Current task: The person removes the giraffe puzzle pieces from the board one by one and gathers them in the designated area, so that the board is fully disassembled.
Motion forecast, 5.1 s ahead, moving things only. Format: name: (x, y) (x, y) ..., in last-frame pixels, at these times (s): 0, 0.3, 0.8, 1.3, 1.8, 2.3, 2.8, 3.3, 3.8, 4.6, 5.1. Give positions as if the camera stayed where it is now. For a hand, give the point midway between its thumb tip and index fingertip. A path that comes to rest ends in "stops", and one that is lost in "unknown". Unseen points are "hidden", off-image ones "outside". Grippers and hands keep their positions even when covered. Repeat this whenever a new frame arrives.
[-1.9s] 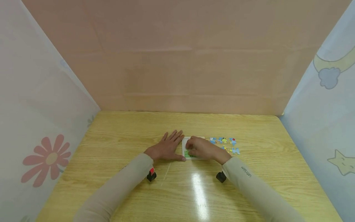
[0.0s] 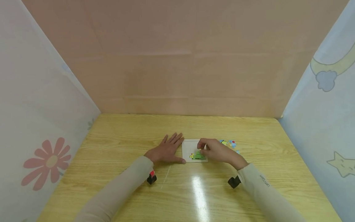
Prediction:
green corner puzzle piece: (199, 155) (208, 156) (219, 159) (217, 162) stops
giraffe legs puzzle piece: (192, 157) (192, 157) (192, 157) (192, 157) (192, 157) (192, 157) (195, 156) (194, 156) (195, 156) (204, 155) (218, 155)
right hand: (203, 153) (213, 154) (223, 157) (221, 161) (221, 158) (210, 155) (201, 157) (200, 158) (200, 158) (213, 157) (226, 156)

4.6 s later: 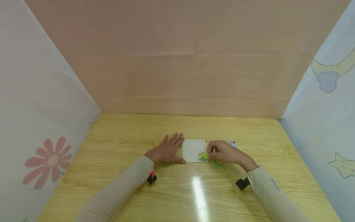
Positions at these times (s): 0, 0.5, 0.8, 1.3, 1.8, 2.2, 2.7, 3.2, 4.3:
giraffe legs puzzle piece: (204, 156) (218, 156) (223, 156) (227, 159) (227, 162) stops
right hand: (212, 158) (226, 157) (231, 157) (235, 160) (235, 162) (234, 159) (212, 157) (204, 159) (208, 153)

